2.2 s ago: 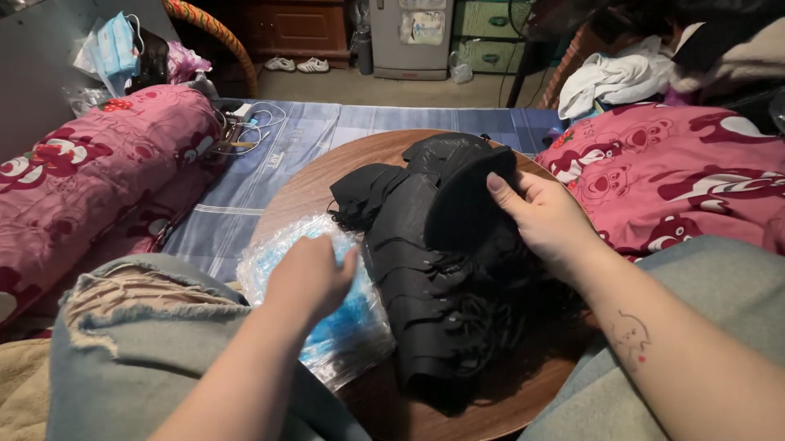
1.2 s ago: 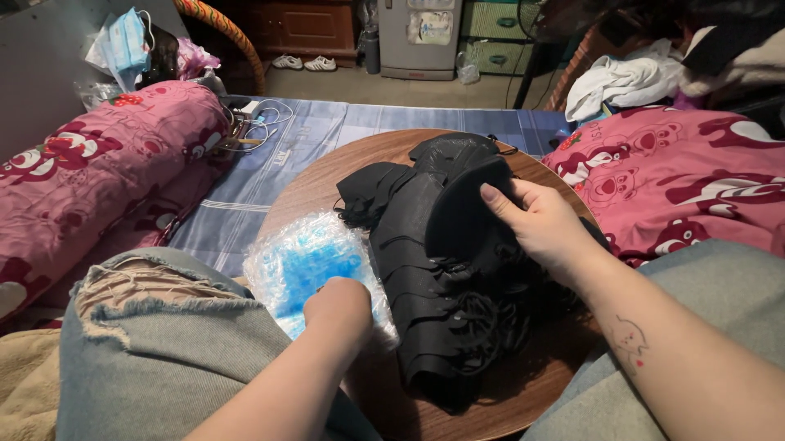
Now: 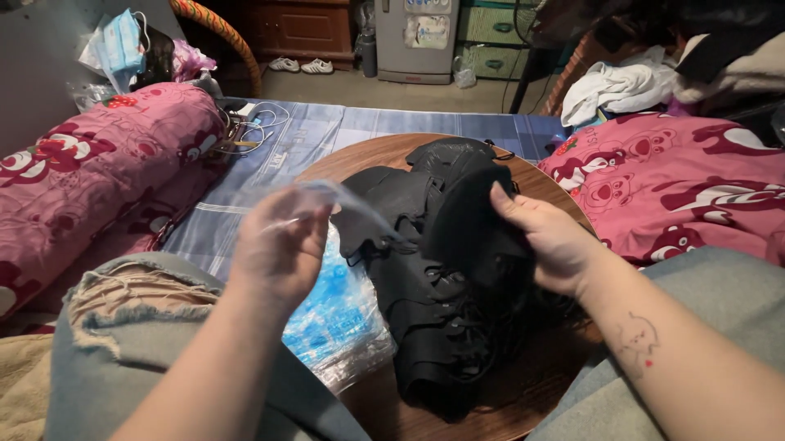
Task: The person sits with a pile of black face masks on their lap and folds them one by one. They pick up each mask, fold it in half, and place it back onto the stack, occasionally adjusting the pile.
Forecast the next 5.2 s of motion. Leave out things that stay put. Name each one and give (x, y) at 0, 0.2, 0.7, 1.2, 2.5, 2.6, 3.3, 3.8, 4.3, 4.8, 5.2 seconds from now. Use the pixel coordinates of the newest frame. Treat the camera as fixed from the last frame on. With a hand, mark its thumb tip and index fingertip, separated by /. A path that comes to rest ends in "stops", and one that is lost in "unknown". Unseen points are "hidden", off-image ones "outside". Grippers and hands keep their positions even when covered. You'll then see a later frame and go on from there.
bunch of folded black face masks: (469, 220) (481, 235) (481, 236) (491, 222) (478, 253) (480, 253) (468, 242) (457, 236) (453, 235) (450, 230) (485, 222)
clear plastic bag with blue print: (331, 208) (356, 210) (406, 236) (420, 234) (417, 217) (414, 214) (425, 202) (439, 212) (437, 216) (445, 226) (489, 219)
left hand: (303, 198)/(296, 195) (335, 195)/(338, 200) (422, 235)/(401, 229) (426, 246)/(426, 224) (435, 237)/(446, 209) (442, 243)/(452, 213) (432, 229)/(448, 211) (468, 270)/(498, 259) (453, 259)/(485, 250) (481, 292)/(511, 287) (434, 246)/(441, 249)
right hand: (487, 186)/(469, 209) (475, 193)/(438, 216) (490, 194)/(468, 215) (504, 175)/(504, 211) (469, 218)/(460, 233) (467, 217)/(460, 234) (463, 214)/(457, 218) (459, 210)/(463, 229) (453, 223)/(471, 220) (464, 231)/(458, 228) (482, 194)/(504, 170)

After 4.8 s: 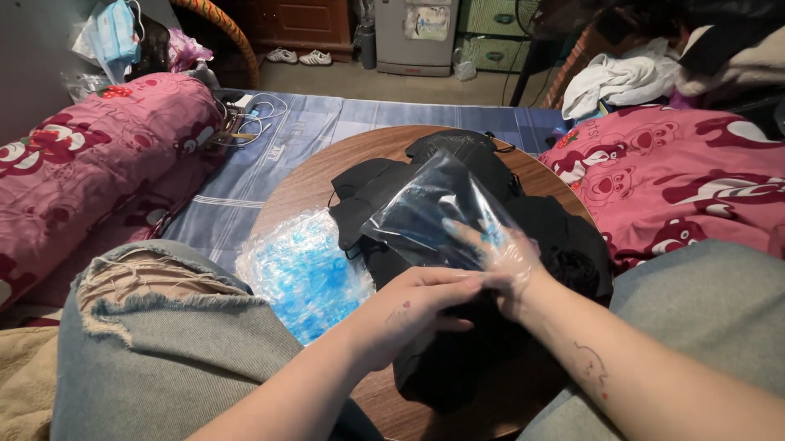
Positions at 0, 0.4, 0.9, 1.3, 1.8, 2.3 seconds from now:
bunch of folded black face masks: (449, 223) (485, 214) (462, 252) (457, 254) (408, 195) (470, 218)
clear plastic bag with blue print: (444, 218) (489, 211) (480, 246) (479, 247) (415, 183) (472, 206)
left hand: (480, 286)/(511, 281) (433, 238)/(440, 242) (429, 227)/(430, 246) (436, 230)/(437, 249) (387, 195)/(404, 201) (397, 188)/(417, 205)
right hand: (463, 223)/(457, 220) (482, 185)/(505, 161) (434, 245)/(446, 233) (449, 214)/(443, 222) (560, 144)/(453, 191) (511, 171)/(499, 163)

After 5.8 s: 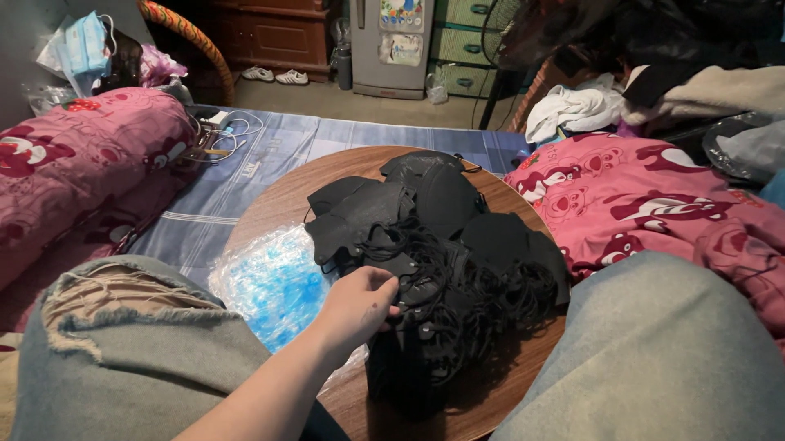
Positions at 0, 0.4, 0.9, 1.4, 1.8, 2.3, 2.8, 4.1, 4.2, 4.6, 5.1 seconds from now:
black face mask: (500, 239) (500, 239) (500, 239) (500, 239) (500, 239) (477, 234) (478, 230) (375, 243) (370, 244) (352, 247) (352, 245)
left hand: (396, 279)/(387, 281) (394, 280)/(386, 284) (398, 276)/(393, 281) (394, 275)/(399, 283) (388, 269)/(391, 272) (387, 270)/(391, 271) (391, 270)/(397, 272) (378, 233)/(406, 246) (378, 232)/(407, 246) (377, 226)/(403, 248) (374, 223)/(400, 249)

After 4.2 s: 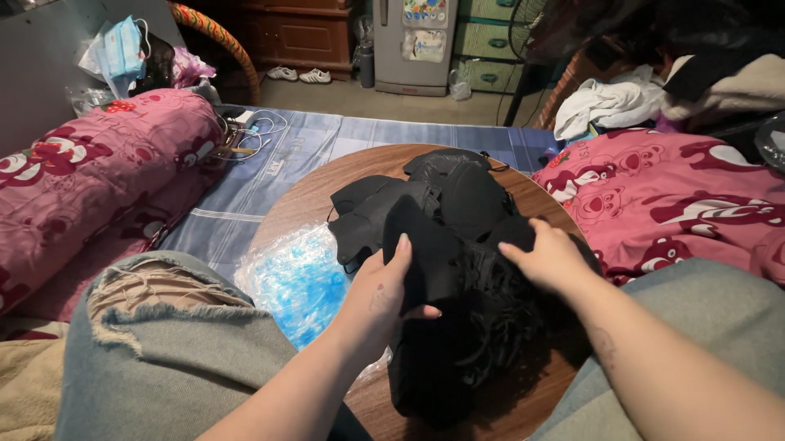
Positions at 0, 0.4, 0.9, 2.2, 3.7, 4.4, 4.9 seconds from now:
black face mask: (426, 255) (411, 257) (409, 255) hidden hidden hidden hidden
black face mask: (515, 236) (515, 236) (518, 242) (442, 259) (408, 242) (416, 247) (425, 253)
left hand: (408, 233)/(436, 248) (406, 227)/(432, 249) (403, 224)/(429, 250) (408, 220)/(454, 243) (378, 228)/(400, 237) (401, 234)/(424, 256) (411, 240)/(430, 269)
right hand: (503, 245)/(534, 219) (496, 265)/(526, 223) (512, 245)/(521, 234) (453, 232)/(451, 217) (462, 252)/(459, 249) (488, 260)/(516, 232) (502, 263)/(513, 230)

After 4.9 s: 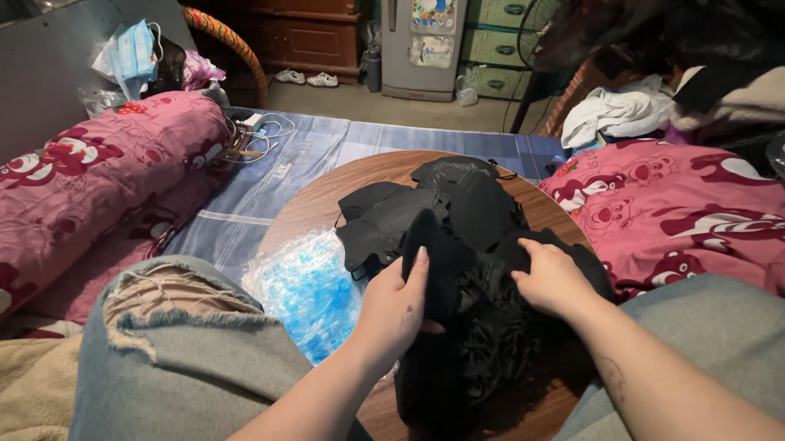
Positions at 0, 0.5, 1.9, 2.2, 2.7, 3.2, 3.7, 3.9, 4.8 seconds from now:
black face mask: (520, 254) (521, 253) (448, 268) (451, 271) (451, 284) (426, 259) stops
left hand: (424, 248)/(441, 278) (413, 242)/(429, 267) (456, 250)/(460, 273) (457, 259)/(462, 282) (465, 274)/(464, 297) (399, 238)/(420, 270) (406, 239)/(421, 270) stops
right hand: (511, 273)/(523, 239) (514, 261)/(528, 241) (461, 243)/(462, 226) (462, 233)/(465, 208) (444, 258)/(434, 232) (484, 248)/(486, 232) (503, 270)/(538, 241) (500, 269)/(535, 238) (518, 259)/(550, 228)

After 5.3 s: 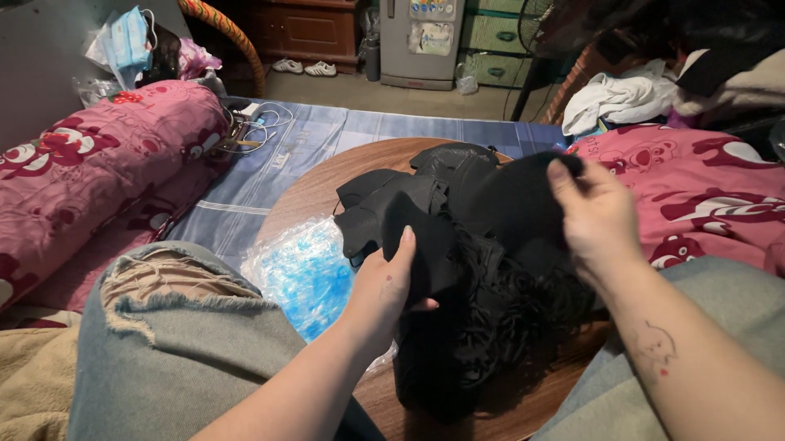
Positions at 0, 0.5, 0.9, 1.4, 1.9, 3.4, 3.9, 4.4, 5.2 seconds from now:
black face mask: (525, 202) (457, 253) (453, 257) (453, 266) (450, 272) (425, 249) (428, 249) hidden hidden
black face mask: hidden hidden hidden hidden hidden (521, 237) (547, 180) (455, 248) (446, 260)
left hand: (410, 222)/(426, 251) (418, 206)/(456, 255) (459, 245)/(465, 283) (459, 257)/(464, 282) (458, 252)/(463, 283) (415, 221)/(431, 254) (414, 226)/(447, 255) (411, 214)/(458, 244) (452, 246)/(465, 257)
right hand: (556, 167)/(551, 161) (464, 222)/(459, 204) (467, 229)/(449, 201) (459, 221)/(445, 189) (449, 252)/(450, 186) (512, 252)/(530, 228) (592, 153)/(587, 167) (466, 223)/(463, 202) (455, 231)/(447, 212)

